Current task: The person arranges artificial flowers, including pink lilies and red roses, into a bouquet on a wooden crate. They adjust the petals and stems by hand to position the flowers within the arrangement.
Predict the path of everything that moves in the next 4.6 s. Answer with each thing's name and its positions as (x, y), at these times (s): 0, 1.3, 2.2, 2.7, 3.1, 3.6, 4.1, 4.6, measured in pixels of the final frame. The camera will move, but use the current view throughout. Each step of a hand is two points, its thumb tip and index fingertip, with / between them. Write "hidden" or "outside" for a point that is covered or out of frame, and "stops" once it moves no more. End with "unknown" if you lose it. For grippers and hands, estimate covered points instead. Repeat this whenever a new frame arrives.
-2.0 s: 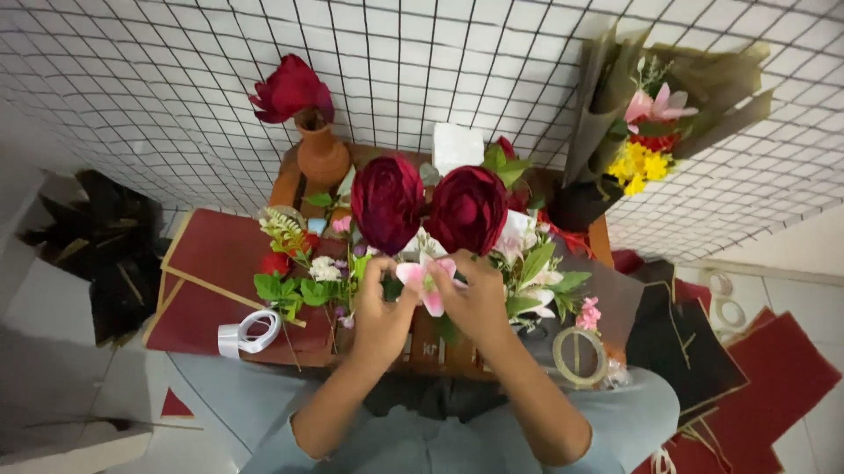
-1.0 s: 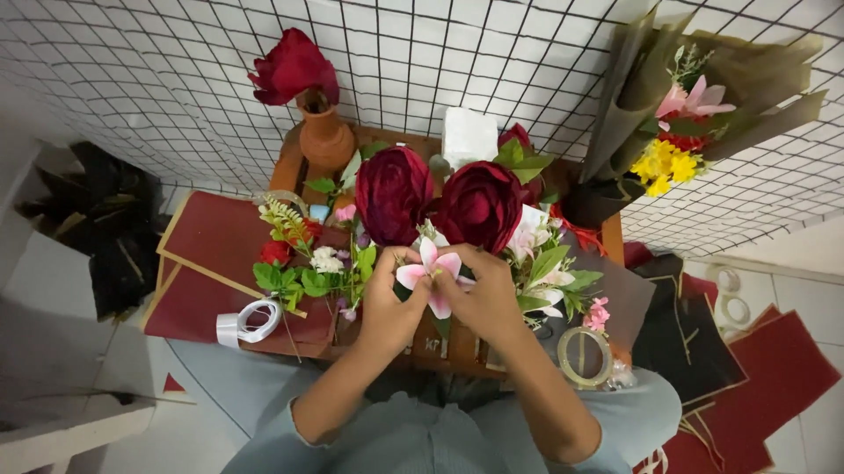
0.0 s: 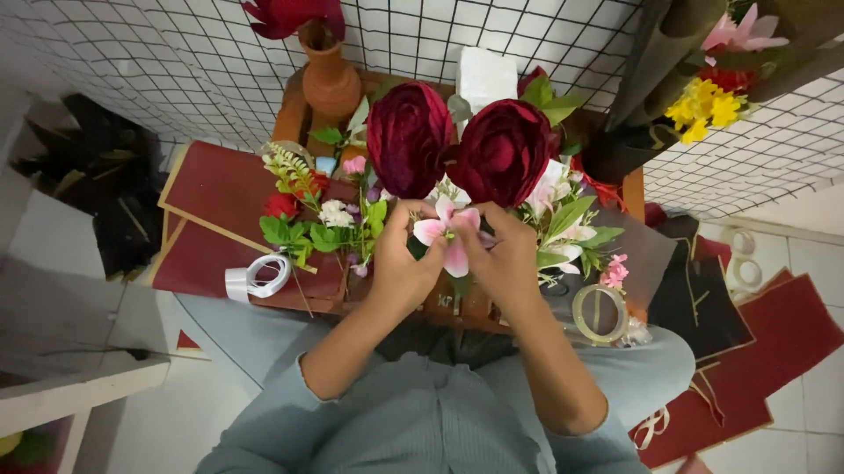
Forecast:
left hand: (439, 238)/(438, 217) (442, 221)/(443, 216) (441, 221)/(438, 217) (436, 210)/(432, 216) (447, 224)/(436, 202) (439, 219)/(445, 215) (434, 218)/(439, 220) (430, 210)/(435, 221)
right hand: (458, 222)/(457, 220) (463, 215)/(460, 215) (451, 231)/(456, 214) (464, 224)/(475, 191) (465, 220)/(470, 228) (443, 225)/(463, 207) (450, 218)/(463, 209) (461, 211)/(476, 224)

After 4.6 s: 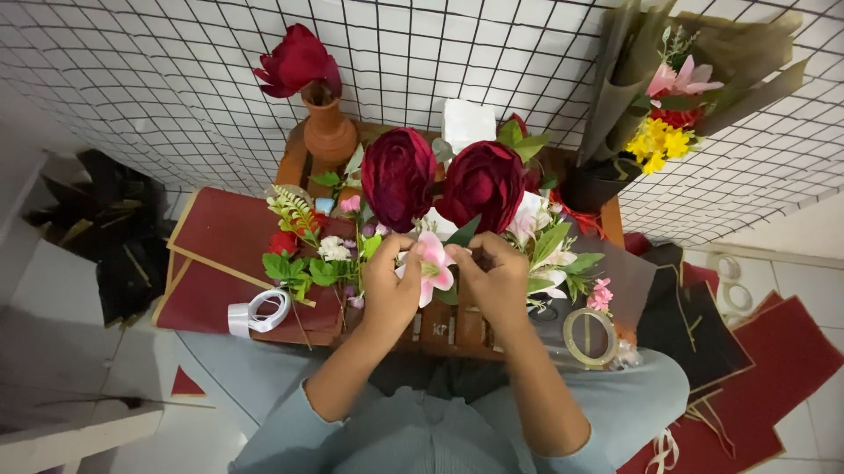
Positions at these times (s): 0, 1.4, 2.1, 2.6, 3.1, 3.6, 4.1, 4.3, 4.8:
pink lily sprig with leaves: (430, 266) (438, 275) (445, 273) (467, 278) (455, 274) (441, 268) (435, 258) (440, 256) (452, 248)
left hand: (416, 246)/(422, 256) (438, 260)/(433, 266) (436, 263)/(429, 274) (407, 283)/(414, 265) (436, 282)/(446, 273) (431, 277)/(433, 268) (423, 270)/(426, 263) (421, 269)/(427, 266) (429, 265)/(428, 277)
right hand: (446, 246)/(460, 258) (458, 251)/(462, 253) (464, 276)/(481, 288) (490, 258)/(488, 272) (455, 264)/(466, 267) (458, 252)/(447, 248) (451, 236)/(442, 237) (453, 223)/(446, 229) (451, 230)/(454, 207)

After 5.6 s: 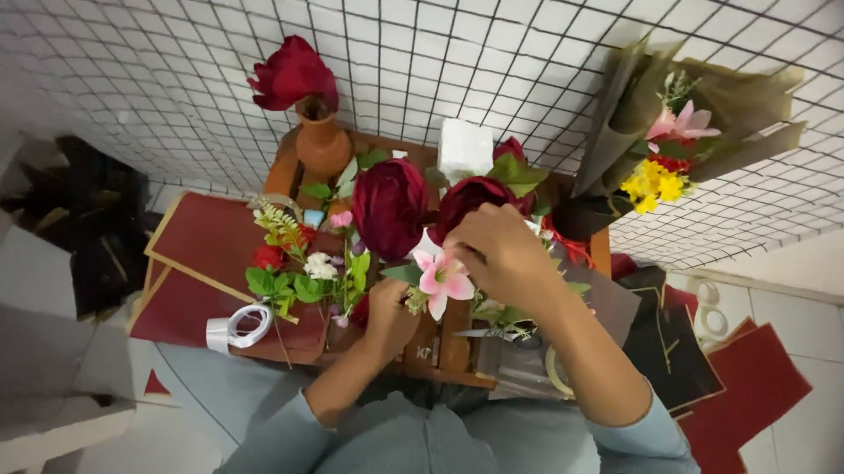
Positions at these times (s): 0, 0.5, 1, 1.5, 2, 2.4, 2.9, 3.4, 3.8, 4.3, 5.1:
pink lily sprig with leaves: (440, 278) (438, 283) (438, 282) (434, 280) (307, 283) (308, 163) (360, 177) (342, 170) (345, 174) (340, 178) (347, 186)
large dark red rose: (476, 213) (476, 213) (476, 213) (476, 213) (476, 213) (504, 237) (483, 217) (475, 226) (475, 226) (484, 236) (471, 217)
large dark red rose: (390, 207) (390, 207) (390, 207) (390, 207) (390, 207) (390, 207) (407, 219) (401, 217) stops
left hand: (428, 286)/(426, 294) (426, 286)/(426, 288) (423, 299)/(425, 285) (432, 291)/(420, 299) (369, 307)/(356, 316) (353, 208)/(335, 194) (398, 218)/(364, 234) (378, 217)/(351, 232) (377, 222)/(351, 236) (371, 224)/(357, 227) (375, 238)/(365, 211)
right hand: (451, 254)/(451, 252) (443, 263)/(436, 254) (471, 245)/(471, 246) (542, 270)/(530, 259) (535, 294)/(558, 232) (494, 256)/(532, 188) (482, 234)/(528, 199) (479, 262)/(535, 209) (505, 268)/(539, 225) (504, 272)/(533, 227) (494, 263)/(513, 226)

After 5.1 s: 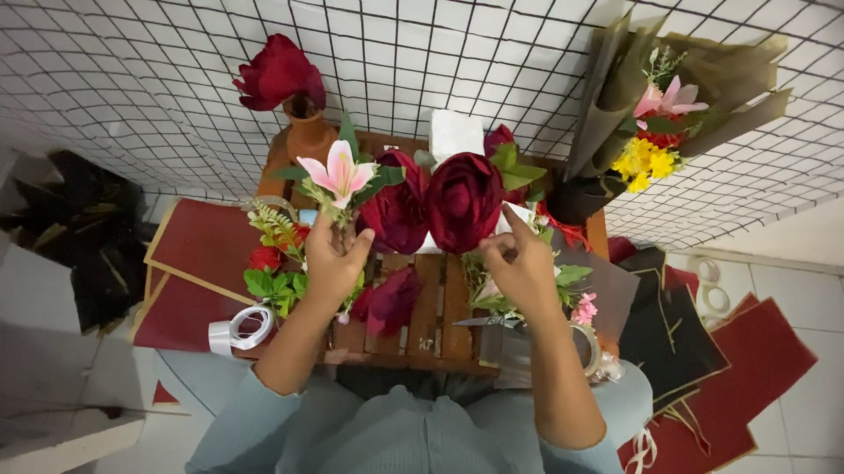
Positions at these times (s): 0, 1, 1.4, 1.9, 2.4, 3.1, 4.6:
pink lily sprig with leaves: (339, 178) (336, 184) (339, 189) (276, 189) (312, 161) (318, 175) (300, 174)
large dark red rose: (464, 201) (470, 213) (472, 213) (480, 218) (476, 214) (462, 183) (454, 187)
left hand: (370, 228)/(359, 202) (364, 228)/(352, 222) (345, 229)/(337, 218) (307, 226)/(313, 229) (384, 202)/(361, 186) (361, 226)/(356, 210) (362, 199)/(340, 222)
right hand: (490, 246)/(507, 208) (498, 252)/(526, 217) (502, 253)/(529, 217) (501, 247)/(522, 222) (479, 231)/(502, 199) (476, 191)/(492, 185) (455, 206)/(499, 172)

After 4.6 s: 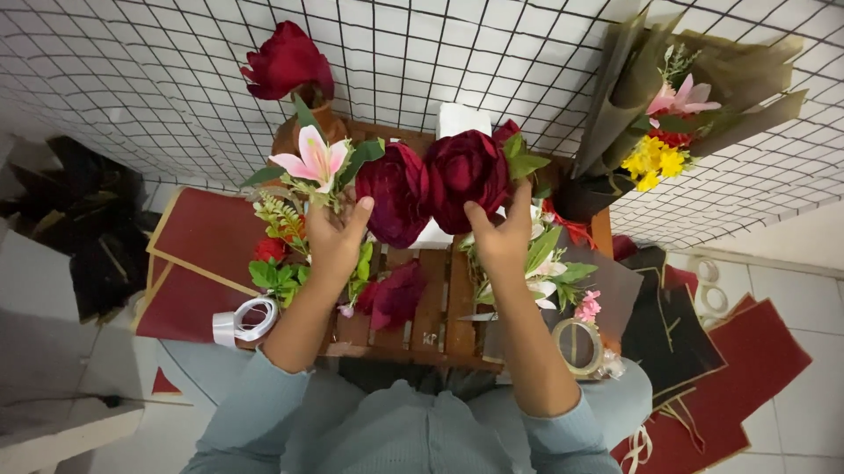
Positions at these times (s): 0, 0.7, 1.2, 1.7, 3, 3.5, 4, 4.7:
pink lily sprig with leaves: (314, 161) (313, 162) (311, 166) (330, 260) (512, 306) (486, 278) (470, 257) (457, 247)
large dark red rose: (466, 179) (472, 193) (473, 196) (483, 195) stops
left hand: (375, 188)/(351, 211) (368, 201)/(343, 182) (367, 204)/(347, 189) (348, 282)/(342, 250) (379, 262)/(379, 249) (402, 240)/(405, 224) (409, 240)/(416, 211) (407, 239)/(417, 213)
right hand: (465, 198)/(510, 166) (482, 219)/(519, 169) (475, 215)/(541, 167) (547, 232)/(622, 205) (455, 272)/(444, 268) (468, 268)/(463, 250) (486, 244)/(482, 225) (474, 227)/(453, 229)

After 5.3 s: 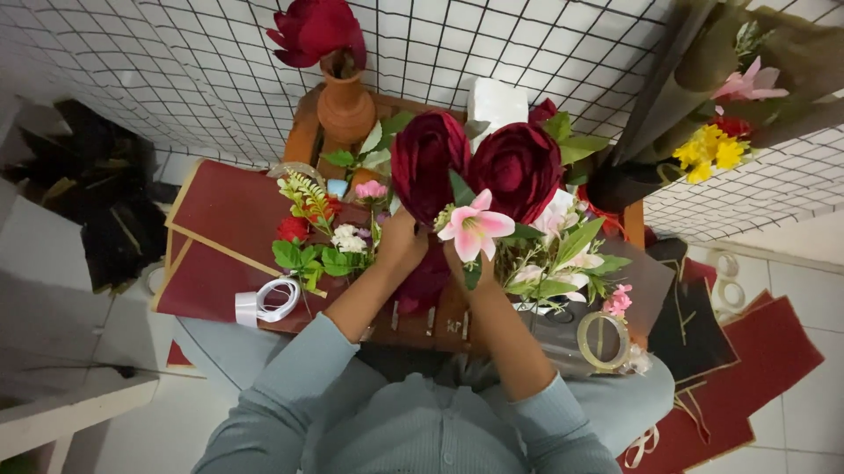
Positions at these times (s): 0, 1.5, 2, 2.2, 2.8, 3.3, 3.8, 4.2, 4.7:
pale pink-white lily sprig: (564, 238) (564, 238) (564, 238) (564, 238) (564, 238) (564, 238) (583, 261) (604, 262) (605, 265)
left hand: (423, 219)/(429, 191) (422, 222)/(428, 201) (420, 223)/(426, 209) (420, 223)/(426, 207) (409, 228)/(417, 217) (360, 274)/(373, 265) (489, 318)/(495, 314) (496, 307)/(505, 293) (482, 287)/(488, 273)
right hand: (486, 199)/(478, 211) (464, 196)/(462, 203) (451, 192)/(456, 196) (448, 226)/(450, 223) (454, 241)/(457, 239) (504, 275)/(502, 267) (543, 315)/(556, 318) (567, 322)/(568, 323) (569, 312)/(572, 308)

